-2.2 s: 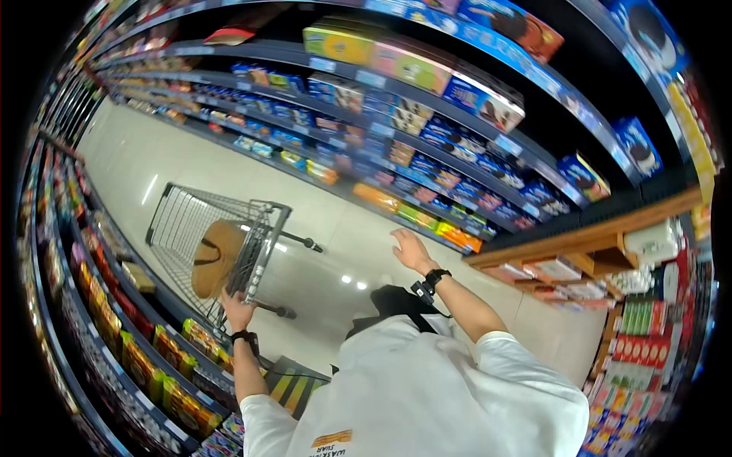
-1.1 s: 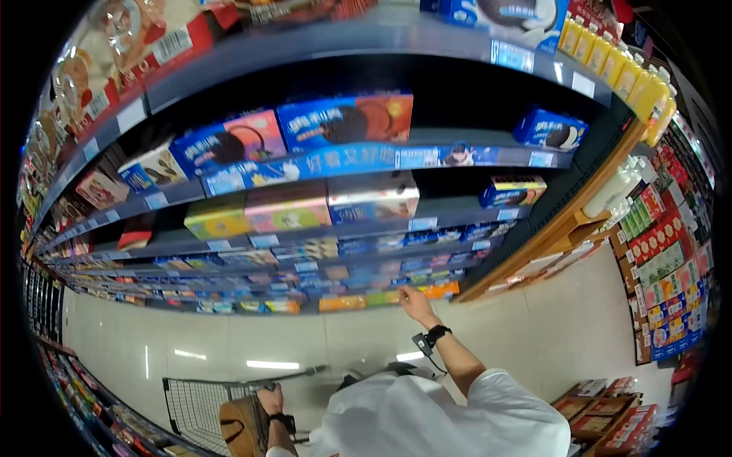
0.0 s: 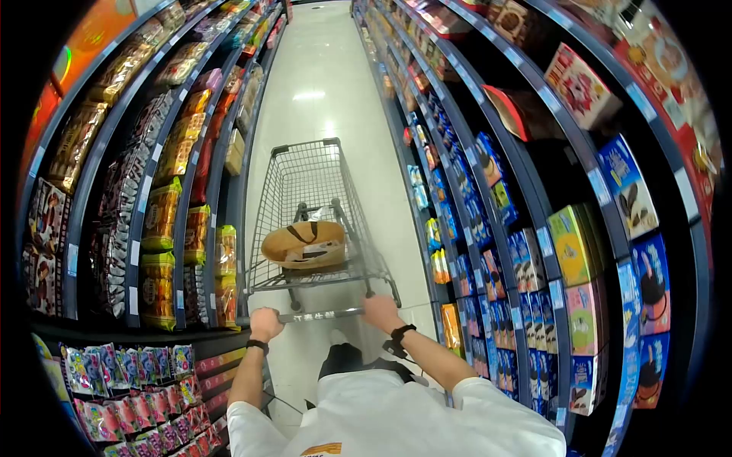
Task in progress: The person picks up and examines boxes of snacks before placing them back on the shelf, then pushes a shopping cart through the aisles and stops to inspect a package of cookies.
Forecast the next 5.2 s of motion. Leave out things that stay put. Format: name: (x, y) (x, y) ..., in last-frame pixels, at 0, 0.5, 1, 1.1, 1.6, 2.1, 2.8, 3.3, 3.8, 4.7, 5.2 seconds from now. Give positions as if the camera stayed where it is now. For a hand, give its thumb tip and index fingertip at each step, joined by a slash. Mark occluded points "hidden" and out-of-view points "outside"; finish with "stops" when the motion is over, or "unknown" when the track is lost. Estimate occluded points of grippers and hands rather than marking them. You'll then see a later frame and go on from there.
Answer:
metal shopping cart: (315, 223) (301, 168) (303, 106) (303, 98) (303, 60) (312, 33) (316, 12) (320, 3) outside outside outside
left hand: (282, 322)/(276, 321) (282, 252)/(276, 251) (279, 168)/(276, 168) (279, 153)/(276, 153) (284, 98)/(280, 99) (295, 57)/(291, 56) (300, 30)/(301, 27) (304, 17)/(306, 15) (307, 6)/(310, 5) outside outside
right hand: (367, 313)/(370, 309) (363, 235)/(366, 234) (347, 154)/(351, 154) (345, 143)/(349, 143) (336, 85)/(338, 86) (336, 53)/(338, 54) (332, 24)/(334, 25) (332, 12)/(333, 13) (332, 3)/(333, 1) outside outside

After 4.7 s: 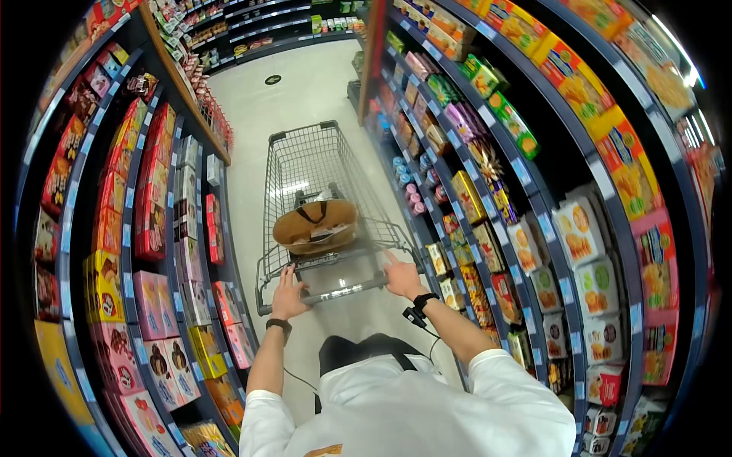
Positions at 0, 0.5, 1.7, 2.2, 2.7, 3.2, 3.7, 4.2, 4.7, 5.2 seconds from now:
metal shopping cart: (317, 211) (281, 109) (276, 29) (271, 22) (269, 18) (268, 21) (281, 30) (294, 52) (296, 85) (315, 119)
left hand: (308, 308)/(307, 288) (274, 198)/(275, 186) (263, 79)/(263, 75) (260, 64)/(260, 61) (258, 58)/(257, 54) (258, 63)/(256, 60) (265, 83)/(263, 77) (271, 115)/(268, 109) (273, 164)/(278, 151) (278, 203)/(282, 190)
right hand: (392, 281)/(391, 273) (348, 177)/(349, 173) (314, 71)/(315, 69) (307, 60)/(307, 56) (302, 53)/(303, 52) (304, 56)/(305, 55) (314, 73)/(315, 72) (325, 100)/(327, 99) (335, 147)/(337, 145) (343, 185)/(343, 178)

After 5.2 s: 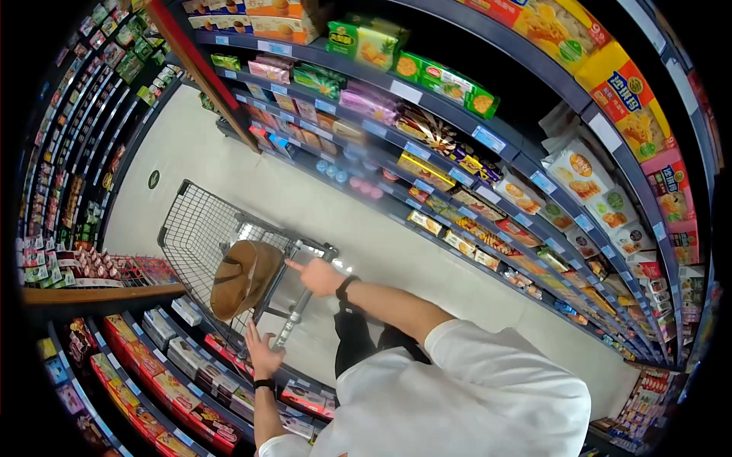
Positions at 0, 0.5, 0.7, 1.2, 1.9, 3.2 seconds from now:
metal shopping cart: (234, 267) (241, 279) (239, 284) (241, 279) (292, 243) (292, 243)
left hand: (283, 348)/(273, 334) (292, 344)/(272, 331) (295, 330)/(268, 307) (300, 294)/(291, 281) (439, 228)/(441, 224) (562, 184)/(567, 158)
right hand: (318, 285)/(310, 276) (326, 285)/(319, 280) (319, 282)/(308, 276) (434, 295)/(432, 280) (510, 257)/(511, 248) (584, 206)/(601, 205)

